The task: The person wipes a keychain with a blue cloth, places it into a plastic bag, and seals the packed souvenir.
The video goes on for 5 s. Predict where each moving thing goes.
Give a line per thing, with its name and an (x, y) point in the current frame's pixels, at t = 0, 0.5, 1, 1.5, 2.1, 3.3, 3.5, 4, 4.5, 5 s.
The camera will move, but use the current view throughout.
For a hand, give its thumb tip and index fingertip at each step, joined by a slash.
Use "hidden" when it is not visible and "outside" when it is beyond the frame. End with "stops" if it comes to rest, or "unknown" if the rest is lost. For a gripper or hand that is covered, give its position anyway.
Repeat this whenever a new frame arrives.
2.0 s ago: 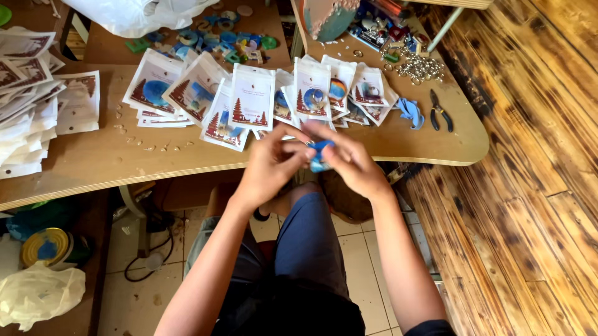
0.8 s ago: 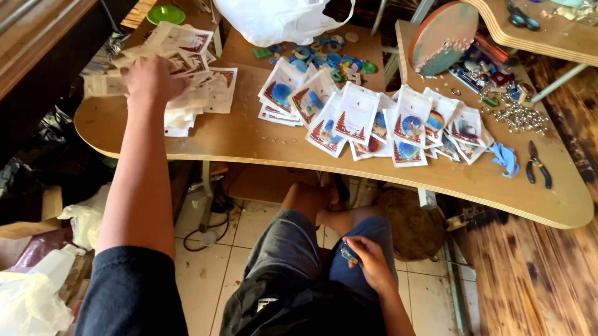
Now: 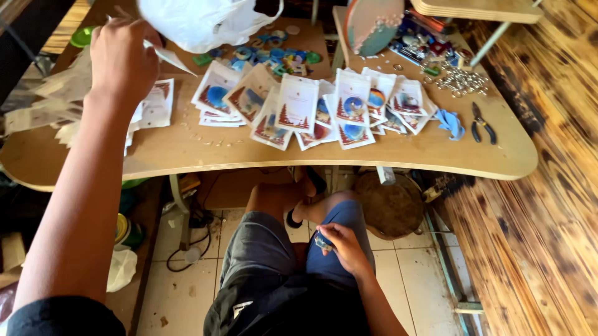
blue letter E keychain: (323, 242) (324, 243) (323, 242) (327, 243) (327, 241) (327, 239) (330, 215) (360, 122) (339, 106) (332, 126)
white printed zip pouch: (297, 103) (297, 103) (297, 103) (304, 107) (310, 113) (315, 133) (312, 138) (318, 150) (318, 155) (320, 159)
white printed zip pouch: (166, 57) (153, 65) (179, 105) (190, 101) stops
left hand: (141, 53)/(158, 44) (123, 75)/(139, 66) (163, 90)/(195, 72) (307, 109)/(278, 105) (282, 86)/(334, 97) (296, 103)/(345, 106) (297, 109)/(344, 112) (298, 120)/(351, 127) (306, 130)/(351, 131) (307, 128)/(348, 129)
right hand: (322, 229)/(315, 230) (323, 230)/(317, 231) (322, 230)/(316, 232) (325, 232)/(319, 232) (325, 229)/(320, 230) (326, 227)/(321, 229) (335, 212)/(330, 198) (365, 117)/(367, 101) (342, 102)/(343, 85) (324, 128)/(322, 114)

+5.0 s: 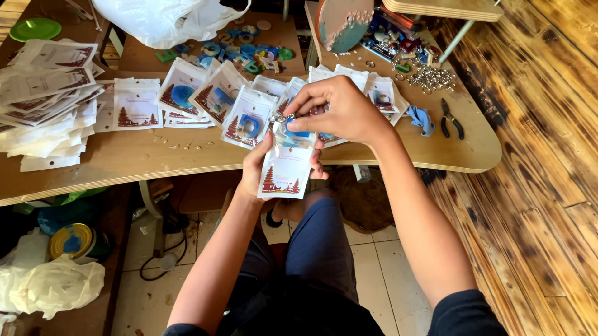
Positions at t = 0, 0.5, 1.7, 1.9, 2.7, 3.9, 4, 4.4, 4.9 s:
blue letter E keychain: (295, 129) (297, 129) (290, 152) (290, 160) (290, 168) (280, 154) (277, 147) (282, 143) (277, 145)
white printed zip pouch: (287, 161) (288, 162) (284, 158) (285, 158) (286, 162) (279, 144) (275, 137) stops
left hand: (272, 130)/(315, 130) (274, 127)/(320, 132) (266, 123)/(307, 127) (270, 122)/(308, 120) (269, 125)/(303, 142) (272, 113)/(275, 116) (273, 100)/(268, 107) (277, 105)/(274, 111) (255, 106)/(264, 126)
right hand: (287, 130)/(285, 116) (290, 128)/(287, 118) (291, 124)/(287, 135) (287, 133)/(286, 149) (286, 120)/(276, 123) (306, 114)/(299, 104) (295, 117)/(295, 110) (286, 111)/(287, 108) (293, 107)/(285, 108)

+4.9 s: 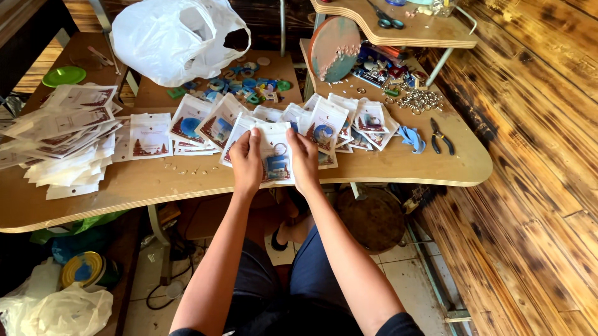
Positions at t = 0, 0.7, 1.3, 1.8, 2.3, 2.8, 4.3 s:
blue letter E keychain: (277, 165) (267, 162) (270, 135) (267, 138) stops
white printed zip pouch: (275, 154) (264, 149) (269, 127) stops
left hand: (254, 130)/(263, 148) (234, 130)/(252, 141) (306, 265)/(309, 263) (300, 260)/(301, 262) (292, 264)/(297, 263) (286, 273)/(285, 279) (290, 288)/(283, 287)
right hand: (289, 129)/(282, 131) (279, 163)/(282, 166) (280, 130)/(290, 149) (278, 174)/(286, 201) (283, 249)/(296, 262) (299, 236)/(294, 250) (390, 98)/(388, 91)

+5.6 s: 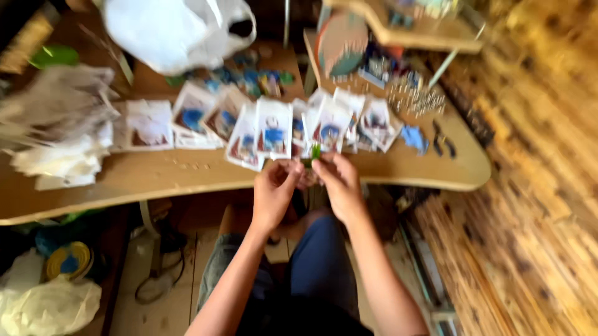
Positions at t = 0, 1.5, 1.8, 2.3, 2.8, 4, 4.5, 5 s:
green letter keychain: (315, 154) (277, 142) (277, 141) (280, 136) (284, 136) (285, 133) (281, 137) (277, 141)
small blue cloth: (414, 139) (290, 144) (286, 141) (289, 144) (291, 150) (291, 152) (287, 157) (295, 151)
left hand: (302, 166)/(303, 170) (280, 143)/(283, 135) (273, 141)/(282, 132) (273, 141)/(282, 133) (270, 142)/(281, 136) (274, 139)/(282, 139) (275, 130)/(285, 132) (282, 150)/(289, 135)
right hand: (315, 162)/(314, 158) (279, 136)/(286, 131) (280, 127)/(284, 129) (282, 134)/(282, 132) (281, 150)/(283, 135) (283, 139)/(286, 134) (285, 144)/(285, 137) (303, 130)/(300, 132)

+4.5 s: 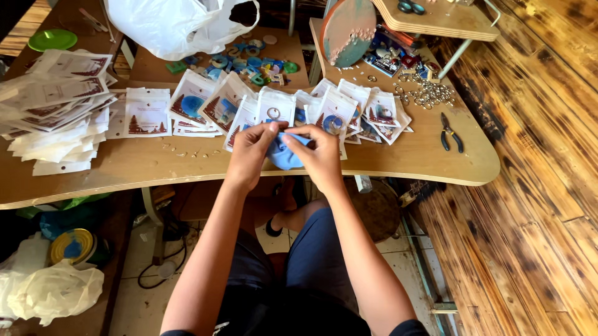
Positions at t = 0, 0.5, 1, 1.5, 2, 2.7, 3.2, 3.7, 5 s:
green letter keychain: (282, 130) (278, 134) (275, 138) (269, 140) (285, 148) (295, 164) (280, 149) (274, 149) (274, 151)
small blue cloth: (288, 150) (297, 145) (300, 149) (314, 189) (317, 193) (315, 197) (294, 149) (283, 148) (313, 153)
left hand: (276, 122)/(286, 124) (284, 143)/(291, 128) (270, 131)/(283, 140) (260, 128)/(274, 140) (275, 137)/(292, 142) (292, 149)/(305, 161) (276, 137)/(283, 145) (269, 133)/(276, 144) (268, 138)/(278, 145)
right hand: (287, 137)/(287, 130) (306, 122)/(303, 125) (310, 137)/(311, 131) (323, 185)/(326, 174) (324, 190)/(327, 177) (322, 192)/(326, 178) (288, 146)/(289, 133) (278, 144)/(275, 137) (321, 145)/(324, 137)

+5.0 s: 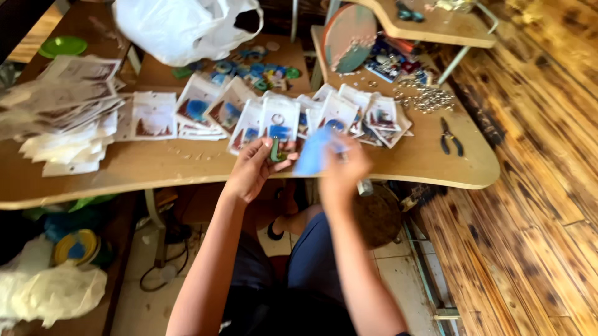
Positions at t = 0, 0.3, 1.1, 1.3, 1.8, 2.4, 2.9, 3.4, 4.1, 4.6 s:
white printed zip pouch: (154, 115) (154, 115) (154, 115) (154, 115) (156, 114) (141, 90) (217, 127) (284, 153) (265, 157) (261, 161)
green letter keychain: (277, 151) (266, 191) (284, 213) (287, 217) (290, 247) (288, 247) (287, 249) (287, 251) (294, 245) (279, 112)
small blue cloth: (315, 152) (430, 119) (425, 133) stops
left hand: (271, 138)/(281, 145) (265, 173)/(277, 186) (280, 203)/(285, 210) (282, 208)/(283, 210) (150, 115)/(151, 109) (121, 90)/(129, 95) (214, 132)/(223, 104) (261, 129)/(304, 132) (240, 133)/(284, 130) (239, 136)/(287, 139)
right hand: (323, 145)/(326, 137) (436, 115)/(439, 105) (282, 217)/(276, 204) (290, 224)/(285, 217) (298, 246)/(290, 250) (295, 247)/(288, 250) (294, 250)/(289, 251) (294, 251)/(289, 254) (301, 245)/(298, 245) (288, 107)/(284, 98)

